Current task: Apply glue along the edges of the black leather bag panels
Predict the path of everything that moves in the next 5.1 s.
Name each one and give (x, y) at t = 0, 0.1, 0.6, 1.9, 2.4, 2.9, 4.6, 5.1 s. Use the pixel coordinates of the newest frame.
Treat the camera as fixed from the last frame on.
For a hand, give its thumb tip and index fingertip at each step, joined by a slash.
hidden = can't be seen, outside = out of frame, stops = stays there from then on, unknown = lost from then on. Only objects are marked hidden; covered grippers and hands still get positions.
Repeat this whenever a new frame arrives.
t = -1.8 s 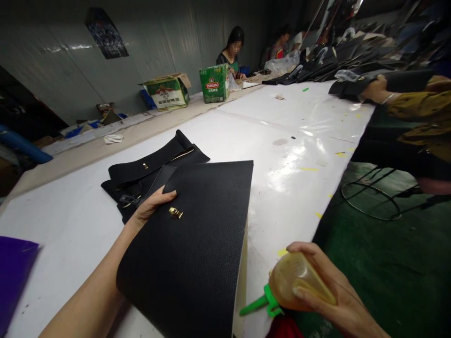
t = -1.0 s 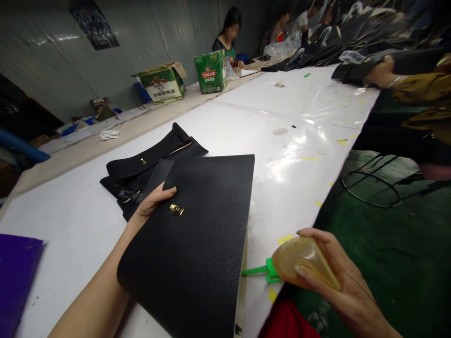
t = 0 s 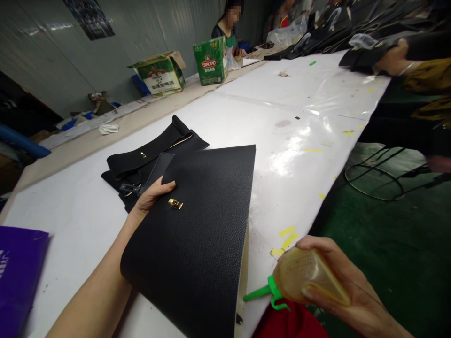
black leather bag with gold clasp: (193, 236) (194, 236) (192, 236) (204, 151) (248, 157) hidden (209, 220) (179, 233)
glue bottle with green nozzle: (303, 277) (305, 266) (303, 275) hidden hidden hidden hidden outside
left hand: (179, 183)/(182, 174) (179, 182)/(182, 173) (180, 185)/(184, 172) (133, 84)/(124, 62) (179, 142)/(171, 110) (219, 209)/(221, 127) (168, 183)/(176, 168) (126, 205)/(142, 184)

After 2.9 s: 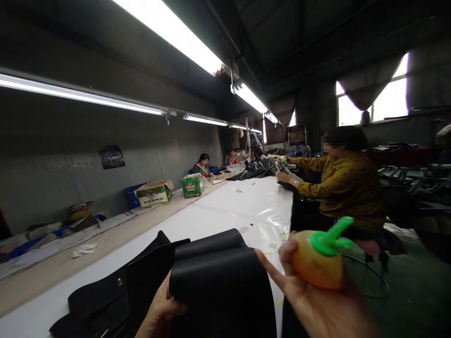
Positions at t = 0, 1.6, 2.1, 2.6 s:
black leather bag with gold clasp: (220, 289) (186, 336) outside outside
glue bottle with green nozzle: (319, 258) hidden outside (294, 321)
left hand: (190, 308)/(193, 269) (167, 303)/(167, 292) (139, 328)/(140, 312) (157, 314)/(156, 297)

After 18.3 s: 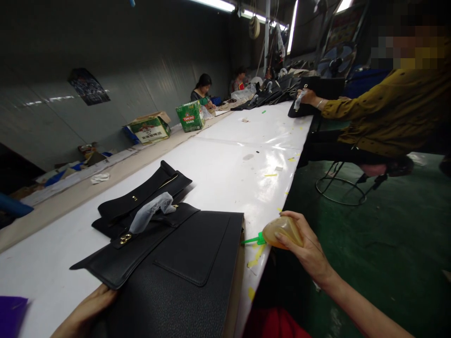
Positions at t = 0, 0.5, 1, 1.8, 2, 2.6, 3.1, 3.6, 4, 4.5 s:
black leather bag with gold clasp: hidden hidden (172, 275) (174, 289) (176, 291) (177, 296) stops
glue bottle with green nozzle: (280, 233) (282, 237) (280, 250) (285, 286) (283, 303) (280, 324) (286, 302) (284, 337) (287, 312) (288, 328)
right hand: (279, 232)/(283, 217) (280, 234)/(282, 219) (277, 248)/(279, 231) (284, 286)/(285, 262) (282, 297)/(282, 272) (279, 310)/(279, 281) (284, 306)/(286, 279) (284, 325)/(284, 292) (286, 309)/(288, 281) (289, 319)/(289, 287)

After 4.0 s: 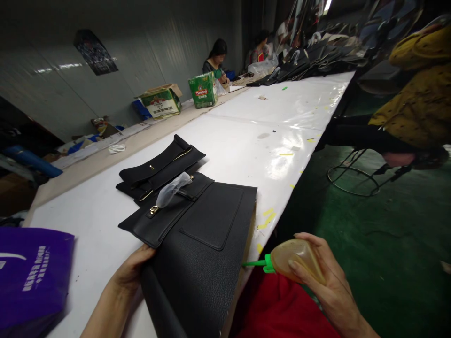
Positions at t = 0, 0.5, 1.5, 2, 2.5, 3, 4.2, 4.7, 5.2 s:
black leather bag with gold clasp: (197, 246) (197, 244) (208, 218) (213, 205) (194, 167) (184, 199) (191, 209) (193, 212) (194, 213)
glue bottle with green nozzle: (293, 261) (293, 271) (386, 258) outside (403, 214) (305, 183) (261, 200) (257, 215) (256, 218)

